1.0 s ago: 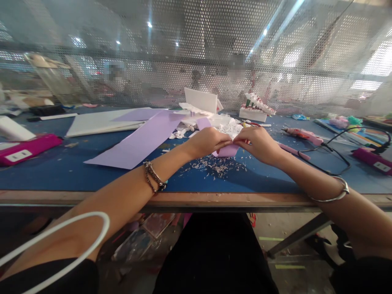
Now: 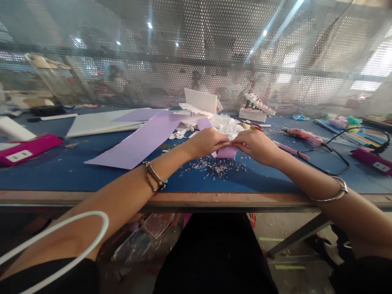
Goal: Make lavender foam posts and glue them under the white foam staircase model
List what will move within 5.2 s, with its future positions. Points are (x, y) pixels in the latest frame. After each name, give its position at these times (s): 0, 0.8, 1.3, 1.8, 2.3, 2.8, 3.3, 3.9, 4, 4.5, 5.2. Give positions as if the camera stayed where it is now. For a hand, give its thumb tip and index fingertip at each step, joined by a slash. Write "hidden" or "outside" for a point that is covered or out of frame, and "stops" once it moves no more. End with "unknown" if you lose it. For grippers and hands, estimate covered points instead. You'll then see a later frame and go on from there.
small lavender foam sheet: (226, 151) (226, 150) (226, 148) (226, 145) (225, 145) stops
left hand: (230, 144)/(226, 148) (231, 144)/(231, 145) (233, 144)/(232, 144) (235, 141)/(232, 141) (234, 139)/(233, 140) (235, 136)/(223, 143) (234, 137)/(222, 144) (236, 137)/(229, 142) stops
right hand: (234, 145)/(231, 147) (236, 146)/(234, 148) (234, 146)/(235, 148) (232, 144)/(238, 147) (232, 141)/(237, 150) (232, 140)/(238, 145) (231, 142)/(238, 147) (230, 141)/(238, 146) (230, 141)/(238, 146) (233, 141)/(239, 148) (231, 142)/(239, 145)

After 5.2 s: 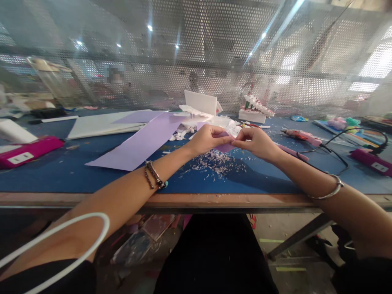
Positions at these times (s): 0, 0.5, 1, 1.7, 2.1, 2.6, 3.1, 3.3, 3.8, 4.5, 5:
small lavender foam sheet: (223, 144) (223, 143) (223, 143) (223, 144) (223, 150) (222, 154) stops
left hand: (234, 140)/(231, 143) (233, 139)/(232, 139) (233, 138)/(225, 144) (232, 139)/(233, 138) (230, 148)/(231, 149) (229, 154)/(231, 155) (230, 156)/(229, 158) (232, 154)/(229, 157) (230, 153)/(231, 155) (235, 151)/(229, 153) (232, 153)/(231, 155)
right hand: (230, 143)/(239, 146) (231, 142)/(235, 149) (231, 143)/(237, 147) (231, 142)/(235, 149) (236, 161)/(223, 137) (233, 164)/(225, 145) (233, 165)/(226, 147) (234, 162)/(226, 146) (231, 167)/(223, 145) (232, 157)/(232, 145) (231, 163)/(227, 144)

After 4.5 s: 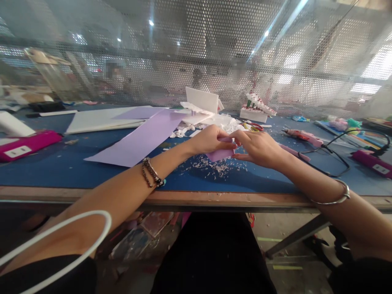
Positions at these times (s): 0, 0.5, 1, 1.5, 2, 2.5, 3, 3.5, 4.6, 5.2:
left hand: (236, 149)/(230, 152) (234, 152)/(233, 153) (236, 151)/(226, 153) (237, 147)/(230, 150) (234, 150)/(236, 152) (237, 150)/(232, 151) (233, 151)/(234, 152) (233, 153)/(228, 154) (235, 144)/(220, 148) (237, 141)/(227, 144)
right hand: (233, 156)/(234, 144) (232, 162)/(228, 142) (233, 158)/(232, 139) (235, 154)/(235, 140) (235, 158)/(228, 139) (233, 157)/(233, 140) (234, 161)/(228, 141) (234, 162)/(229, 142) (232, 150)/(234, 154) (233, 147)/(240, 149)

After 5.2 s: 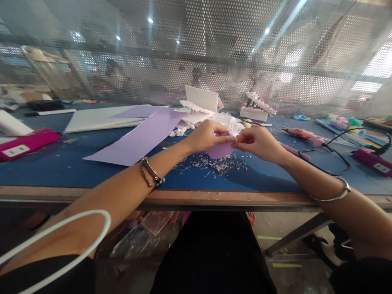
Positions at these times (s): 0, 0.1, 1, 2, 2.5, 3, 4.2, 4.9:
left hand: (237, 140)/(227, 143) (238, 139)/(229, 143) (232, 135)/(231, 139) (234, 147)/(232, 151) (235, 149)/(232, 152) (234, 148)/(232, 149) (234, 148)/(229, 151) (234, 149)/(228, 152)
right hand: (233, 146)/(240, 148) (233, 147)/(241, 147) (240, 155)/(234, 137) (237, 160)/(225, 138) (238, 159)/(229, 139) (238, 154)/(232, 142) (239, 151)/(230, 141) (235, 158)/(230, 140)

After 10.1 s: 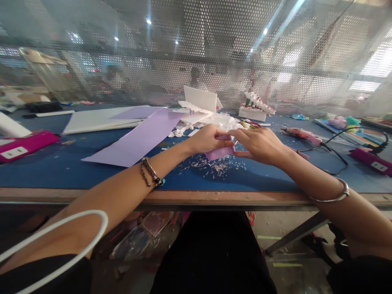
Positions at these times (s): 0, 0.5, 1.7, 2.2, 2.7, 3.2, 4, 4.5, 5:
right hand: (235, 151)/(231, 138) (233, 157)/(227, 137) (235, 148)/(232, 138) (232, 162)/(223, 136) (235, 154)/(230, 137) (232, 157)/(226, 132) (234, 155)/(230, 136) (236, 153)/(232, 135) (239, 147)/(237, 139)

